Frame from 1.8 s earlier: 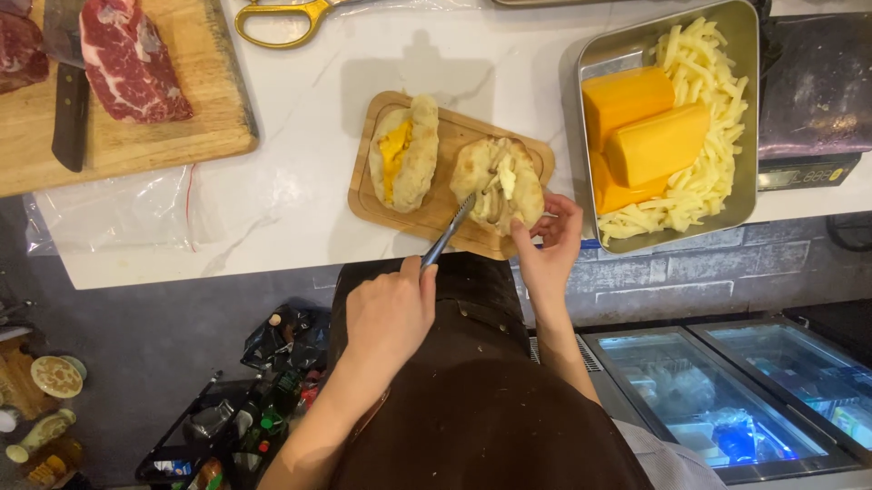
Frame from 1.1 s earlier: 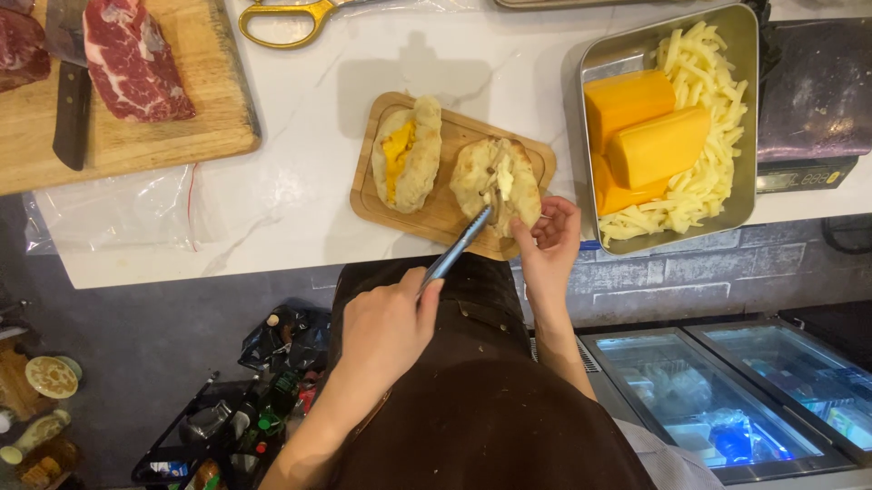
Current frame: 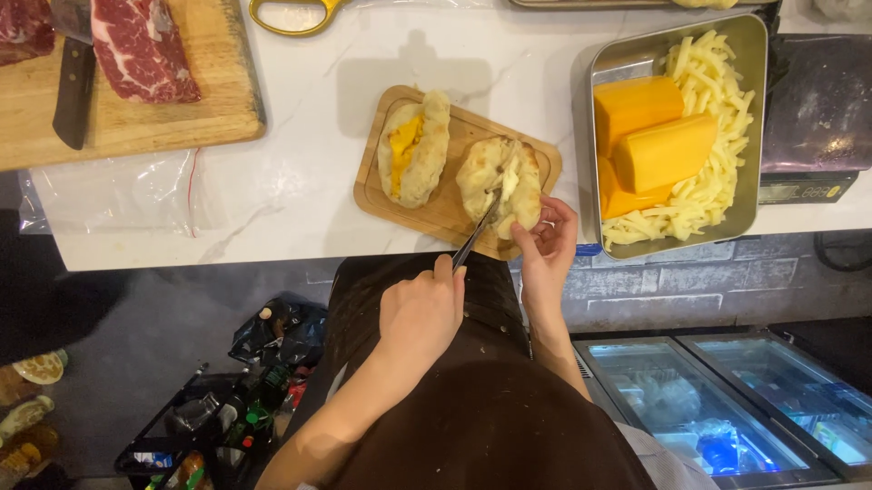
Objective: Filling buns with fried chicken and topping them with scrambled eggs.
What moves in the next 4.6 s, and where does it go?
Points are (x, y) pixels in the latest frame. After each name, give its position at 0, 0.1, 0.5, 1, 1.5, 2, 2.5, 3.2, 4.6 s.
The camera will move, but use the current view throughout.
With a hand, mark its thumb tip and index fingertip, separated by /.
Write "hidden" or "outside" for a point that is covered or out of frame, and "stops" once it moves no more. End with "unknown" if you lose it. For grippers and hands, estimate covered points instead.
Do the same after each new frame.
metal tongs: (473, 241) (471, 244) (361, 233) (327, 208) (324, 200) (342, 166) (335, 156) (338, 202) hidden
bun with yellow egg filling: (414, 151) (414, 151) (414, 151) (396, 155) (411, 155) (406, 152) (408, 151) (411, 154) hidden
bun with pale filling: (500, 185) (501, 185) (490, 184) (471, 180) (471, 180) (471, 180) (471, 180) (471, 180) hidden
left hand: (463, 271)/(444, 278) (459, 281)/(438, 288) (341, 274)/(332, 262) (313, 245)/(311, 234) (301, 234)/(296, 219) (313, 195)/(309, 176) (307, 183)/(306, 167) (308, 238)/(310, 222) outside
right hand: (513, 226)/(543, 197) (515, 226)/(543, 197) (510, 224)/(530, 195) (403, 212)/(399, 187) (402, 206)/(418, 194) (391, 203)/(400, 184) (408, 211)/(418, 194) (416, 223)/(416, 211) (353, 478)/(322, 477)

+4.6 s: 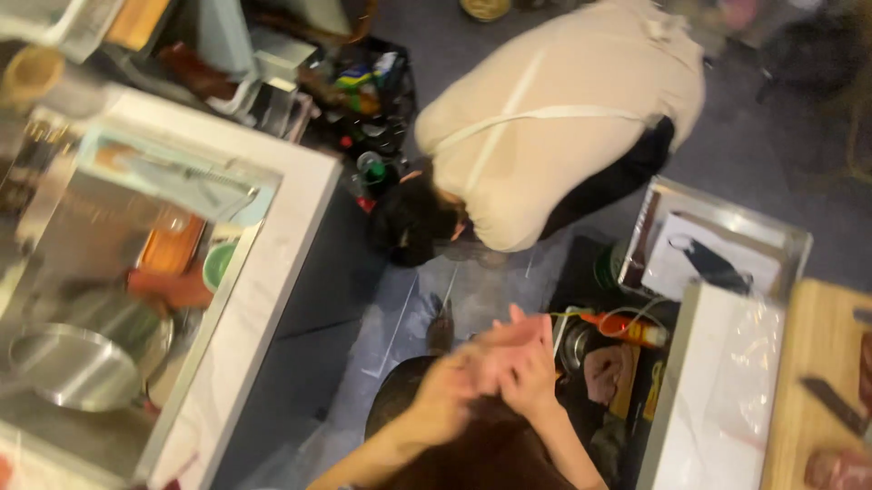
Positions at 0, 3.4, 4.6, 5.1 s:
left hand: (475, 398)/(503, 365) outside/(165, 15) outside outside
right hand: (507, 363)/(511, 334) (371, 373)/(357, 359) outside outside

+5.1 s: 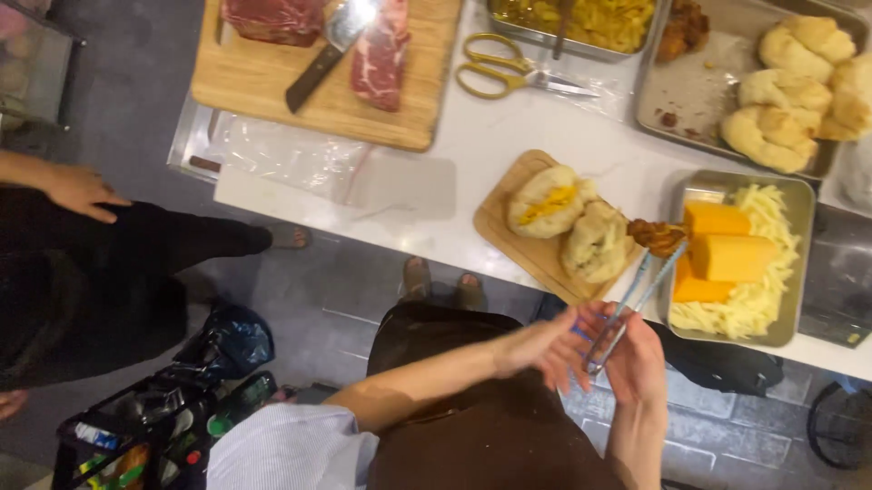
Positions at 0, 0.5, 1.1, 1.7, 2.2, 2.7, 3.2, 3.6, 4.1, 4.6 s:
metal tongs: (629, 306) (595, 310) (618, 306) (642, 304) (646, 308) (650, 314) (642, 310) (644, 307) (649, 301) (655, 299)
gold-handled scissors: (529, 78) (529, 78) (504, 97) (567, 317) (559, 299) (558, 298) (549, 304) (550, 298) (549, 306) (542, 310)
piece of fried chicken: (657, 237) (620, 251) (628, 250) (650, 255) (631, 253) (623, 259) (616, 258) (612, 254) (604, 252) (612, 250)
left hand: (571, 308)/(593, 355) (467, 106)/(465, 111) (462, 117)/(454, 98) (546, 364)/(564, 349) (542, 333)/(539, 301) (534, 341)/(548, 322) (522, 346)/(543, 329) (520, 347)/(546, 335) (531, 345)/(549, 339) (524, 355)/(538, 349)
right hand: (641, 317)/(607, 311) (596, 323)/(576, 318) (619, 321)/(595, 320) (648, 320)/(623, 314) (658, 321)/(629, 311) (666, 324)/(635, 307) (654, 321)/(631, 297) (655, 319)/(638, 293) (661, 313)/(646, 293) (666, 312)/(653, 290)

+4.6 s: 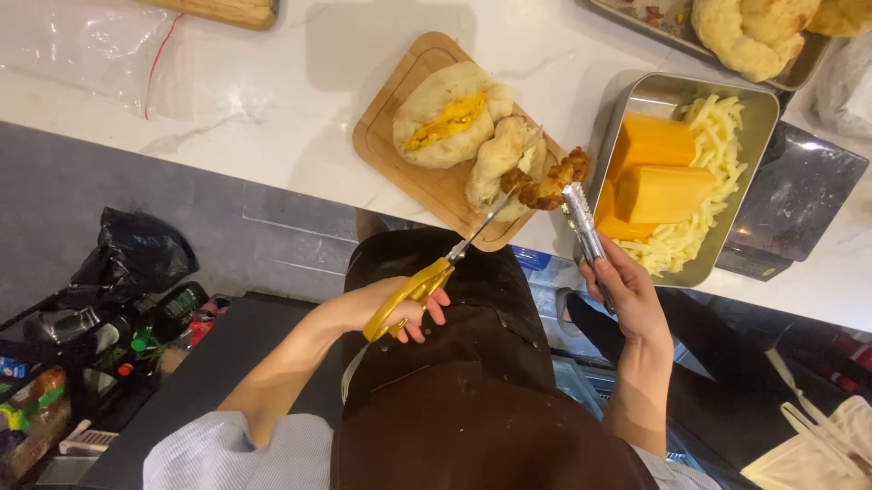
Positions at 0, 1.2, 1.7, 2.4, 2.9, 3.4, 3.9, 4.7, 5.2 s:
metal tongs: (589, 245) (588, 253) (599, 254) (571, 260) (565, 253) (577, 259) (589, 266) (572, 255) (575, 250)
gold-handled scissors: (448, 261) (467, 248) (451, 273) (417, 285) (441, 264) (447, 270) (442, 256) (474, 261) (476, 255)
piece of fried chicken: (548, 182) (557, 192) (573, 186) (538, 196) (537, 191) (551, 195) (569, 193) (552, 184) (554, 174)
left hand: (420, 316)/(445, 303) (443, 296)/(458, 294) (422, 325)/(440, 319) (393, 307)/(402, 324) (413, 316)/(428, 305) (429, 317)/(431, 311) (420, 291)/(413, 280) (451, 310)/(475, 286) (459, 305)/(472, 299)
right hand: (597, 262)/(589, 233) (597, 272)/(586, 243) (605, 270)/(597, 241) (579, 281)/(573, 250) (573, 276)/(567, 247) (582, 278)/(575, 251) (593, 281)/(586, 248) (576, 269)/(575, 237) (577, 265)/(576, 237)

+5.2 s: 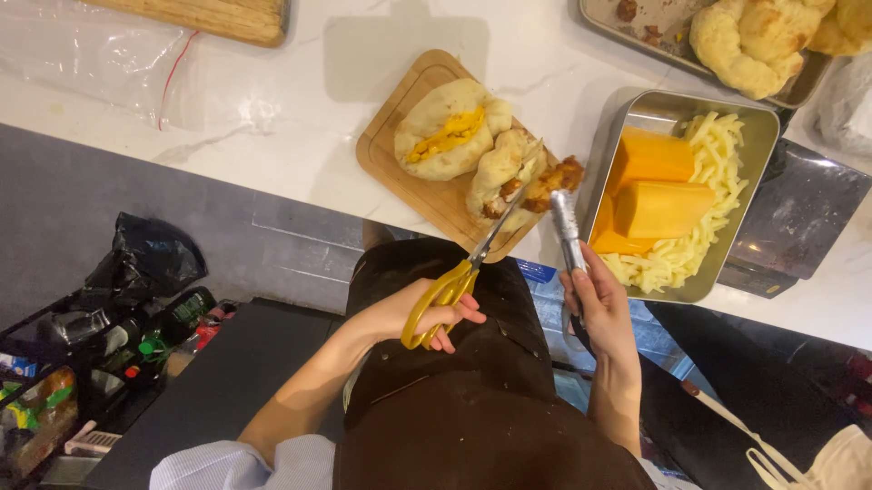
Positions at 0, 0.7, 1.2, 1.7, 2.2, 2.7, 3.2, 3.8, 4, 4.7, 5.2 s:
metal tongs: (572, 259) (571, 257) (566, 278) (570, 287) (549, 289) (548, 292) (564, 284) (562, 282) (565, 280) (585, 271) (587, 276)
gold-handled scissors: (473, 263) (478, 270) (458, 265) (454, 255) (436, 253) (421, 228) (433, 251) (445, 254) (446, 257) (465, 259) (464, 271)
piece of fried chicken: (552, 184) (560, 196) (549, 200) (527, 202) (514, 202) (514, 201) (534, 207) (527, 204) (529, 204) (531, 196) (532, 207)
left hand: (455, 312)/(468, 307) (435, 331)/(489, 326) (443, 320)/(452, 291) (434, 303)/(427, 266) (413, 296)/(407, 252) (372, 266)/(375, 218) (403, 299)/(420, 269) (411, 302)/(430, 278) (416, 306)/(434, 277) (436, 311)/(456, 286) (435, 333)/(462, 284)
right hand: (574, 274)/(574, 246) (569, 271)/(584, 243) (577, 297)/(582, 259) (587, 302)/(577, 262) (566, 305)/(557, 271) (566, 309)/(553, 278) (574, 310)/(572, 272) (570, 304)/(568, 266) (575, 300)/(571, 265) (597, 285)/(586, 252) (606, 294)/(591, 261)

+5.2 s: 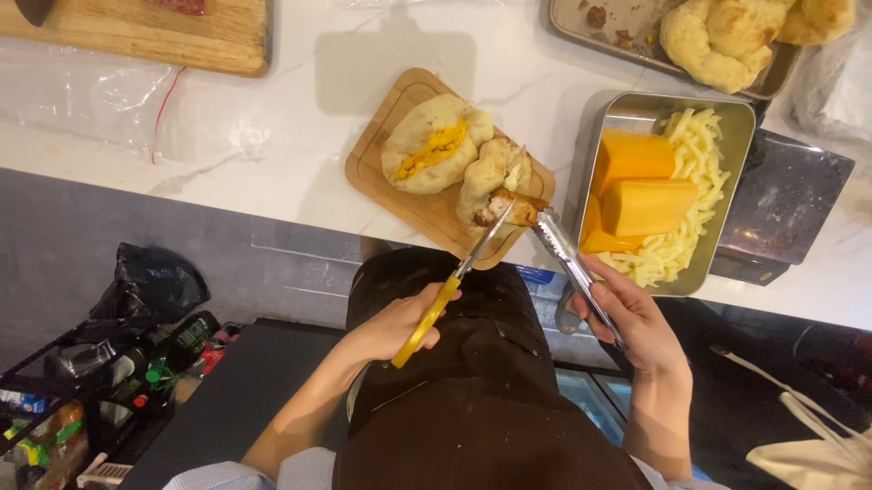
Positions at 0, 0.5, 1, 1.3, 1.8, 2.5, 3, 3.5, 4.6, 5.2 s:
metal tongs: (578, 272) (578, 273) (579, 270) (580, 261) (582, 261) (577, 256) (579, 254) (583, 253) (581, 253) (563, 275)
gold-handled scissors: (456, 278) (466, 271) (464, 274) (452, 282) (466, 250) (456, 260) (460, 256) (467, 246) (461, 257) (464, 266)
piece of fried chicken: (518, 208) (519, 205) (527, 211) (534, 210) (537, 207) (536, 200) (538, 203) (540, 203) (546, 187) (525, 205)
left hand: (433, 341)/(456, 290) (454, 320)/(467, 297) (448, 335)/(462, 306) (428, 339)/(430, 319) (452, 304)/(441, 281) (432, 315)/(440, 296) (436, 309)/(445, 295) (446, 290)/(444, 285) (448, 315)/(455, 298) (446, 327)/(446, 292)

